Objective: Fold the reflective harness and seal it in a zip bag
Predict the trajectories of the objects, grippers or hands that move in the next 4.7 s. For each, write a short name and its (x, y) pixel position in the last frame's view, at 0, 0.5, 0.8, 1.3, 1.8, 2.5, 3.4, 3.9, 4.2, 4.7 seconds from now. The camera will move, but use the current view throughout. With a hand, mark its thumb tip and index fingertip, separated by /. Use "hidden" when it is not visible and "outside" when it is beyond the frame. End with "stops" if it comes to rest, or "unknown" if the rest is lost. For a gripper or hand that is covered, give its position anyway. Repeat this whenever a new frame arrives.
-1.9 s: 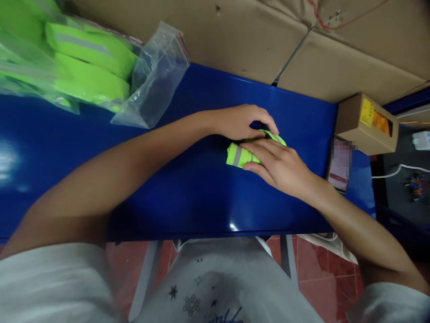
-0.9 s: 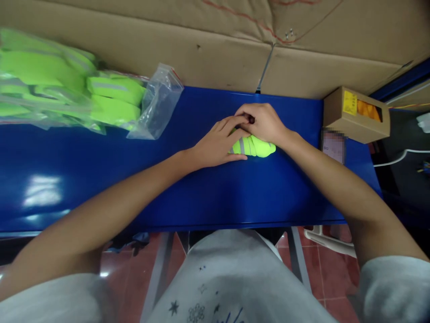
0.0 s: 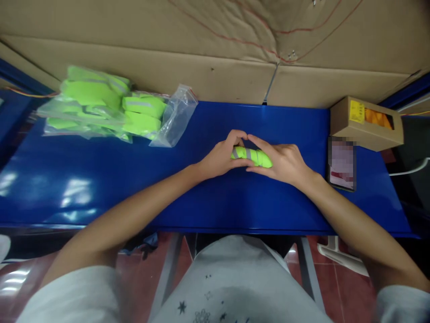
neon yellow reflective harness: (251, 157) (251, 178) (249, 179) (279, 145) (277, 147) (260, 166) (246, 178) (251, 175) (248, 178) (250, 182)
clear zip bag: (176, 118) (176, 118) (176, 118) (180, 111) (220, 158) (226, 168) (219, 166) (225, 170) (223, 172) (222, 173)
left hand: (254, 167)/(248, 138) (252, 197)/(257, 142) (254, 195)/(266, 154) (194, 110)/(164, 78) (229, 182)/(243, 137) (245, 194)/(255, 144) (254, 189)/(255, 153) (251, 184)/(250, 168) (247, 184)/(249, 170) (240, 185)/(252, 175)
right hand: (249, 169)/(250, 137) (247, 184)/(242, 169) (249, 180)/(244, 176) (272, 147)/(279, 135) (273, 146)/(272, 140) (270, 172)/(255, 166) (257, 168)/(251, 170) (238, 180)/(244, 168) (236, 181)/(227, 171) (232, 191)/(227, 176)

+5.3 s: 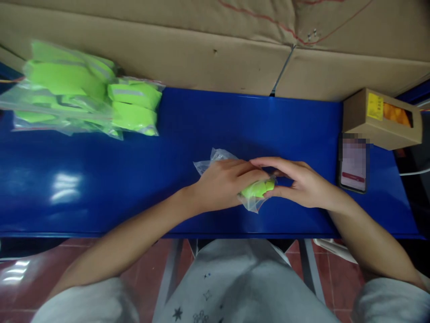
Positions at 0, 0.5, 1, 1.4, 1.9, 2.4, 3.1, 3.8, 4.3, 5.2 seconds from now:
neon yellow reflective harness: (255, 188) (221, 159) (238, 154) (247, 180) (251, 182) (251, 183) (256, 185) (258, 189) (258, 193) (260, 194)
clear zip bag: (232, 178) (227, 169) (247, 167) (249, 171) (252, 176) (251, 176) (256, 179) (258, 185) (258, 188) (259, 190)
left hand: (266, 194)/(264, 181) (259, 186)/(264, 184) (251, 175)/(268, 156) (257, 159)/(250, 147) (251, 152)/(253, 150) (249, 151)/(241, 151) (250, 151)/(244, 153) (256, 157)/(250, 158) (258, 161)/(251, 160) (258, 162)/(249, 162)
right hand: (264, 194)/(252, 163) (258, 179)/(250, 170) (275, 184)/(274, 154) (292, 169)/(288, 163) (284, 152)/(288, 156) (281, 153)/(284, 156) (281, 157)/(286, 158) (275, 161)/(279, 162) (272, 165)/(276, 166) (268, 165)/(271, 166)

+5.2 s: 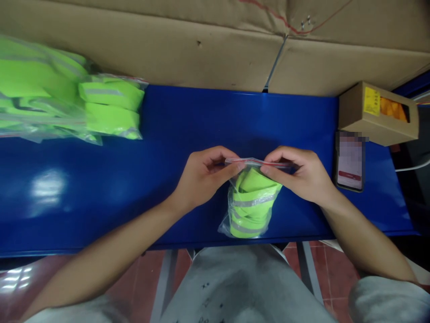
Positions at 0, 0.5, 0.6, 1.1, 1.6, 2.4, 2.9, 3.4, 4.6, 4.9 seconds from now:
neon yellow reflective harness: (253, 202) (253, 202) (255, 201) (255, 198) (257, 203) (254, 212) (252, 218) (248, 211) (272, 160) (303, 137)
clear zip bag: (252, 197) (252, 196) (254, 194) (254, 192) (255, 198) (251, 207) (251, 212) (246, 206) (271, 153) (308, 137)
left hand: (249, 167)/(241, 167) (248, 165)/(244, 160) (242, 161)/(238, 154) (240, 158)/(236, 158) (241, 166)/(240, 167) (248, 175)/(245, 174) (252, 180)/(248, 180) (249, 175)/(247, 174) (239, 156)/(239, 129) (247, 177)/(253, 151)
right hand: (261, 170)/(264, 170) (268, 170)/(266, 166) (271, 165)/(270, 164) (269, 163)/(269, 162) (264, 168)/(264, 169) (258, 175)/(258, 175) (255, 180)/(254, 179) (260, 176)/(259, 179) (308, 133)/(297, 129) (367, 143)/(360, 127)

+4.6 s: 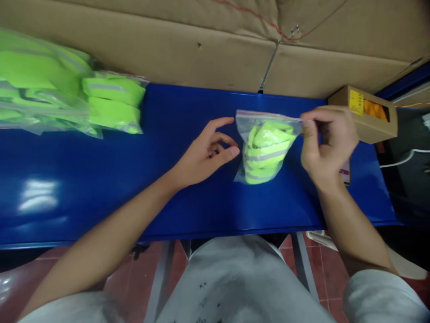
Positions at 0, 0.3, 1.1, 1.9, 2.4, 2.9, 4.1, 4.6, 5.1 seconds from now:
neon yellow reflective harness: (267, 152) (295, 130) (285, 131) (299, 104) (303, 107) stops
clear zip bag: (265, 145) (299, 130) (283, 132) (299, 106) (303, 109) stops
small zip bag packed with a neon harness: (115, 101) (115, 101) (115, 101) (115, 101) (115, 101) (121, 96) (245, 163) (240, 163) (237, 142)
left hand: (236, 146)/(236, 123) (244, 169)/(249, 144) (242, 179)/(245, 177) (237, 166)/(241, 162) (132, 84)/(122, 65) (153, 112)/(114, 79) (229, 184)/(239, 153) (224, 177)/(240, 149) (208, 132)/(201, 112)
right hand: (299, 125)/(289, 122) (350, 134)/(343, 119) (273, 156)/(278, 136) (285, 119)/(294, 103) (330, 140)/(372, 107) (373, 143)/(401, 112) (269, 152)/(286, 164) (272, 168)/(272, 171) (267, 161)/(276, 166)

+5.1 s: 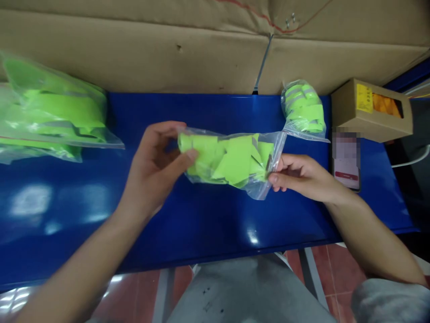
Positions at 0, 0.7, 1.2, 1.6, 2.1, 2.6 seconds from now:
small zip bag packed with a neon harness: (230, 161) (218, 156) (219, 161) (225, 158) (234, 152) (244, 154)
left hand: (196, 153)/(186, 128) (233, 190)/(233, 188) (239, 192)/(233, 196) (238, 195)/(232, 200) (246, 202)/(238, 207) (235, 201)/(228, 213)
right hand: (266, 180)/(276, 182) (253, 184)/(245, 177) (252, 194)/(243, 191) (251, 192)/(255, 197) (246, 201)/(245, 201) (278, 161)/(279, 172)

